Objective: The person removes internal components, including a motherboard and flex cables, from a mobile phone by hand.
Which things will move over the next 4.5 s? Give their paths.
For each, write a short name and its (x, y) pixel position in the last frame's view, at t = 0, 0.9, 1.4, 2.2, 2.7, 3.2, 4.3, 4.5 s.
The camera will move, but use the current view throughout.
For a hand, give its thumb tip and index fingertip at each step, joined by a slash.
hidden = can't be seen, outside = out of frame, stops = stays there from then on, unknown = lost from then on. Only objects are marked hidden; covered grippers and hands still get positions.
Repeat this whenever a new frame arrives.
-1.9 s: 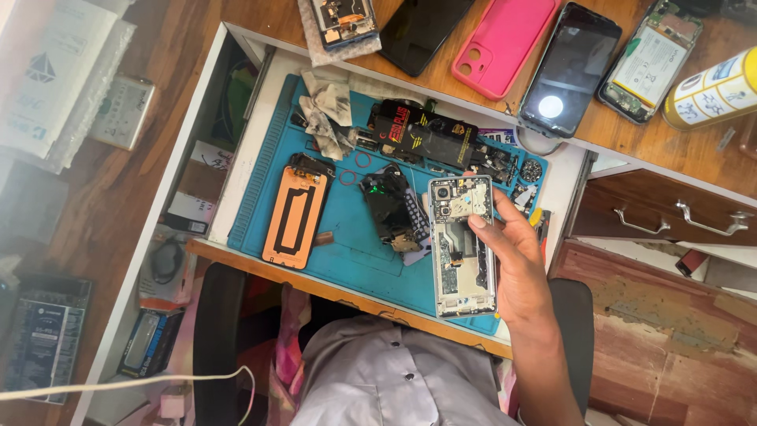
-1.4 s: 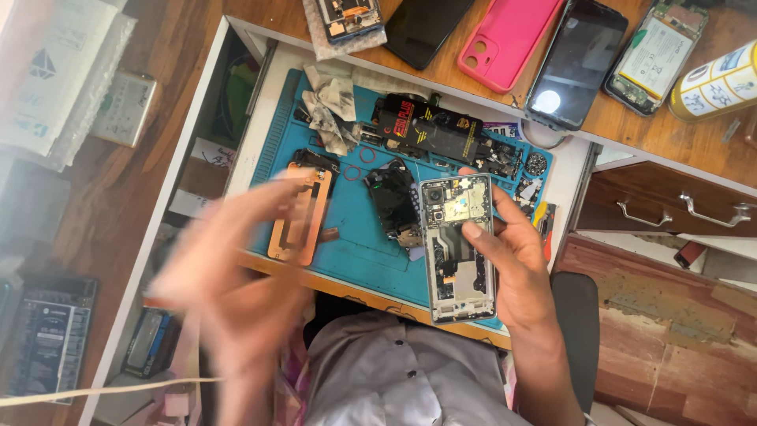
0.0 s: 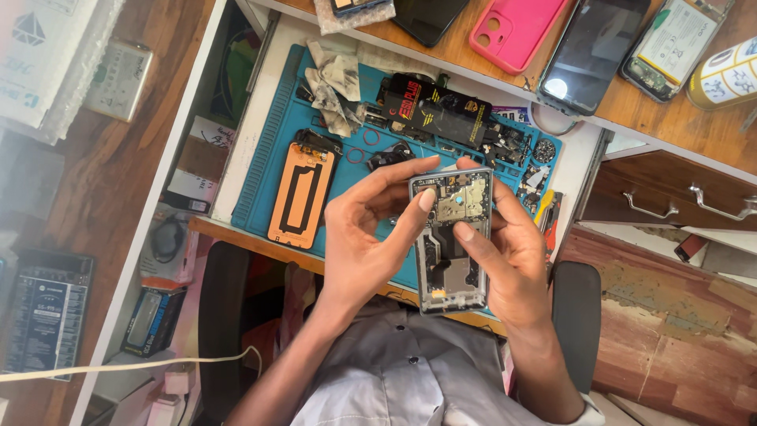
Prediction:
opened phone chassis with light blue rim: (452, 241) (437, 227) (432, 224) (435, 224) (431, 222) (429, 223) (414, 208) (412, 206)
phone motherboard with cameras: (453, 198) (438, 176) (434, 172) (436, 172) (429, 171) (430, 173) (460, 190) (458, 192)
left hand: (433, 200)/(433, 160) (384, 182)/(421, 138) (371, 179)/(411, 134) (380, 178)/(417, 135) (414, 192)/(412, 139) (413, 198)/(411, 138) (421, 181)/(391, 124) (422, 178)/(397, 128)
right hand: (460, 228)/(470, 166) (462, 197)/(455, 168) (449, 195)/(461, 173) (450, 194)/(463, 177) (443, 194)/(452, 173) (438, 197)/(444, 175) (487, 192)/(485, 174) (484, 195)/(482, 177)

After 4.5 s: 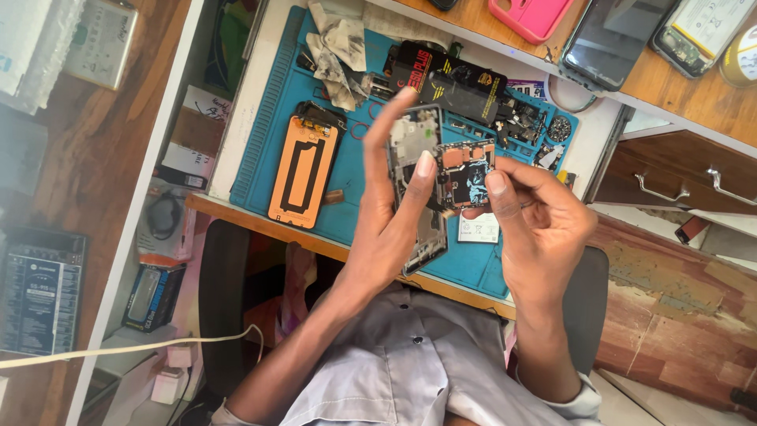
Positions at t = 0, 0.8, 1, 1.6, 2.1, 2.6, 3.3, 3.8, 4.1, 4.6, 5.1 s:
opened phone chassis with light blue rim: (418, 189) (413, 176) (410, 174) (410, 175) (420, 194) (428, 199) (424, 202) (425, 205) (425, 208) (426, 209) (430, 203)
phone motherboard with cameras: (466, 175) (461, 181) (463, 180) (465, 179) (493, 144) (443, 146) (429, 148) (433, 150) (432, 152) (434, 151) (440, 146)
left hand: (430, 159)/(403, 103) (448, 173)/(447, 174) (452, 175)/(446, 166) (449, 172)/(447, 157) (439, 189)/(370, 90) (455, 210)/(401, 102) (442, 202)/(397, 107) (441, 202)/(402, 110) (441, 204)/(402, 110) (441, 202)/(399, 109) (444, 185)/(412, 102)
right hand: (495, 179)/(493, 160) (491, 190)/(487, 172) (493, 189)/(488, 171) (496, 187)/(492, 169) (516, 167)/(518, 149) (468, 174)/(470, 157) (447, 179)/(448, 161) (455, 181)/(452, 163) (454, 184)/(454, 163) (458, 185)/(456, 164) (461, 178)/(463, 160)

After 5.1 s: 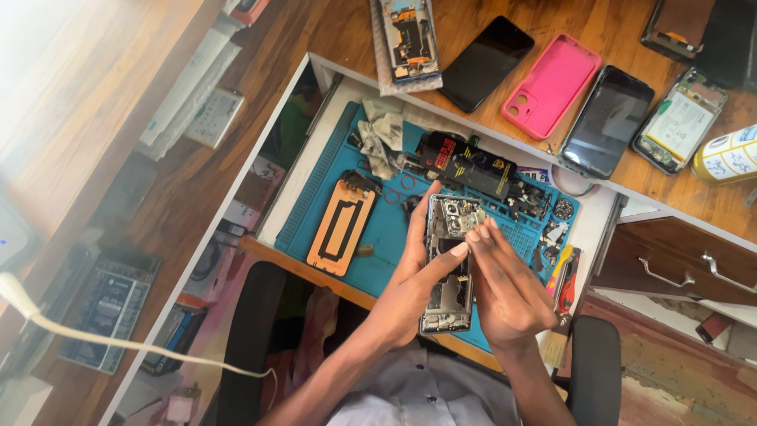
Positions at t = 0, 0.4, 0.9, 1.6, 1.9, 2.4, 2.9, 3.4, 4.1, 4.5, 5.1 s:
opened phone chassis with light blue rim: (450, 264) (454, 258) (451, 255) (454, 252) (455, 252) (455, 257) (452, 260) (450, 267) (460, 269) (461, 273) (477, 261)
phone motherboard with cameras: (459, 218) (465, 214) (461, 209) (460, 210) (461, 212) (460, 214) (459, 219) (458, 224) (467, 233) (469, 237) hidden
left hand: (462, 249)/(437, 184) (459, 237)/(443, 180) (450, 232)/(439, 177) (446, 228)/(443, 179) (447, 230)/(447, 182) (443, 232)/(444, 188) (452, 236)/(438, 183) (453, 240)/(449, 194) (459, 251)/(453, 204) (465, 256)/(454, 207) (456, 276)/(458, 245)
right hand: (476, 245)/(478, 229) (482, 241)/(484, 223) (472, 231)/(479, 217) (467, 239)/(471, 225) (467, 240)/(467, 224) (459, 243)/(468, 224) (488, 240)/(498, 203) (488, 234)/(476, 215) (476, 224)/(470, 214) (479, 228)/(473, 219) (499, 257)/(498, 244)

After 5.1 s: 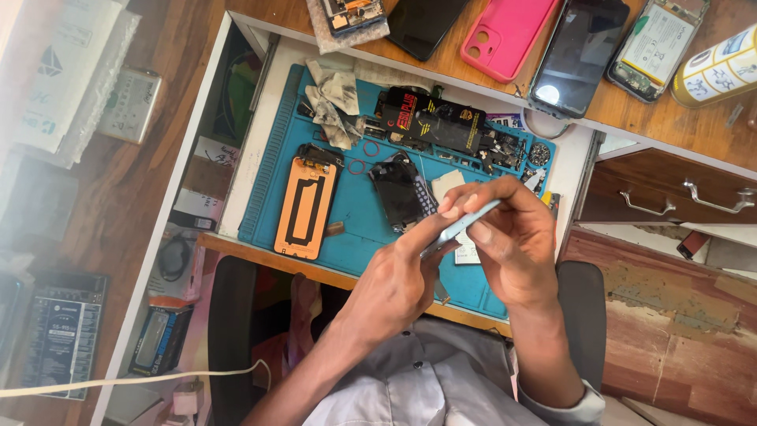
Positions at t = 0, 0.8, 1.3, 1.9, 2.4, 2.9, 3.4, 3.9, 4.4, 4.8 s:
opened phone chassis with light blue rim: (452, 233) (436, 214) (434, 218) (430, 232) (429, 253) (424, 247) (423, 245) (360, 226) (328, 228) (339, 232)
phone motherboard with cameras: hidden hidden hidden (436, 216) (433, 209) (428, 198) (424, 196) (347, 180) (309, 184) (324, 186)
left hand: (432, 250)/(428, 219) (435, 235)/(426, 185) (436, 235)/(420, 187) (439, 239)/(419, 195) (431, 226)/(411, 193) (423, 212)/(406, 184) (417, 208)/(406, 179) (350, 188)/(335, 165) (307, 193)/(296, 173) (303, 195)/(317, 178)
right hand: (474, 227)/(473, 212) (452, 203)/(461, 187) (449, 196)/(447, 191) (454, 204)/(468, 184) (444, 197)/(437, 184) (443, 208)/(432, 184) (447, 205)/(430, 176) (490, 212)/(498, 196) (453, 252)/(480, 204) (455, 238)/(468, 198)

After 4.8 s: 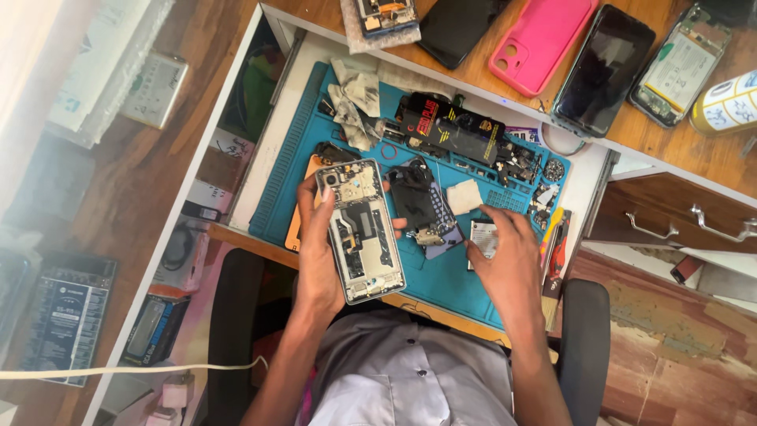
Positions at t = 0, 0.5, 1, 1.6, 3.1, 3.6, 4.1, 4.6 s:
opened phone chassis with light blue rim: (361, 231) (372, 226) (362, 220) (369, 222) (494, 265) stops
phone motherboard with cameras: (349, 183) (361, 175) (351, 172) (362, 179) (495, 229) (509, 230) hidden hidden
blue phone display frame with light blue patch: (401, 28) (401, 28) outside outside (571, 232) (574, 218) (518, 205) (491, 189)
black and orange flex cable: hidden outside outside outside (549, 239) (548, 227) (499, 211) (478, 203)
left hand: (327, 191)/(340, 174) (343, 188)/(351, 164) (344, 185)/(341, 161) (356, 188)/(357, 174) (510, 297)/(495, 215) (495, 208)/(511, 184) (454, 161)/(516, 161) (427, 144)/(512, 148)
right hand: (468, 245)/(484, 207) (443, 156)/(455, 125) outside outside (573, 243)/(562, 219) (562, 238)/(573, 203) (509, 235)/(509, 208) (522, 230)/(521, 230)

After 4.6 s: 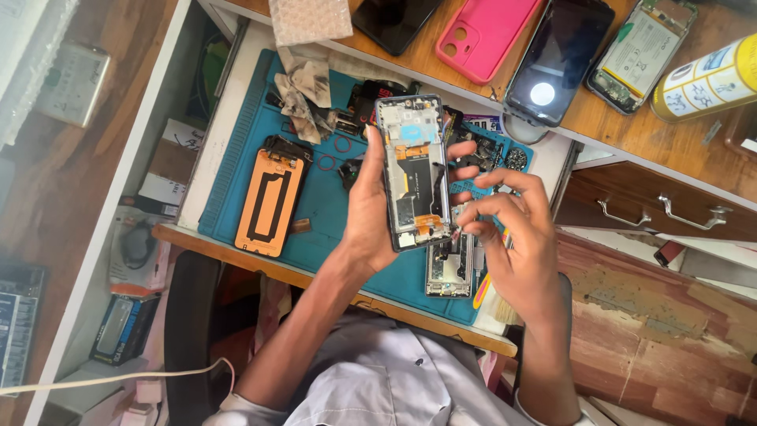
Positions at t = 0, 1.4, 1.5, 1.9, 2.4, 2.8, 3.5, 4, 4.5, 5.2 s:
blue phone display frame with light blue patch: (415, 173) (406, 170) (406, 169) (434, 188) (426, 187) (405, 181) (412, 184) (423, 187) (418, 187) (406, 183)
black and orange flex cable: (418, 188) (410, 186) (411, 185) (433, 206) (426, 204) (419, 211) (427, 215) (437, 225) (440, 238) (441, 243)
left hand: (365, 128)/(456, 130) (349, 128)/(436, 113) (350, 127)/(437, 113) (396, 151)/(467, 155) (388, 149)/(444, 157) (362, 143)/(424, 150) (371, 151)/(419, 146) (388, 167)/(406, 150) (376, 149)/(439, 162) (362, 148)/(420, 150)
right hand: (469, 215)/(467, 215) (446, 244)/(447, 236) (446, 247)/(447, 238) (461, 202)/(474, 173) (454, 175)/(449, 167) (427, 208)/(439, 201) (440, 205)/(428, 195) (440, 205)/(439, 206) (428, 217)/(438, 214) (417, 220)/(432, 222)

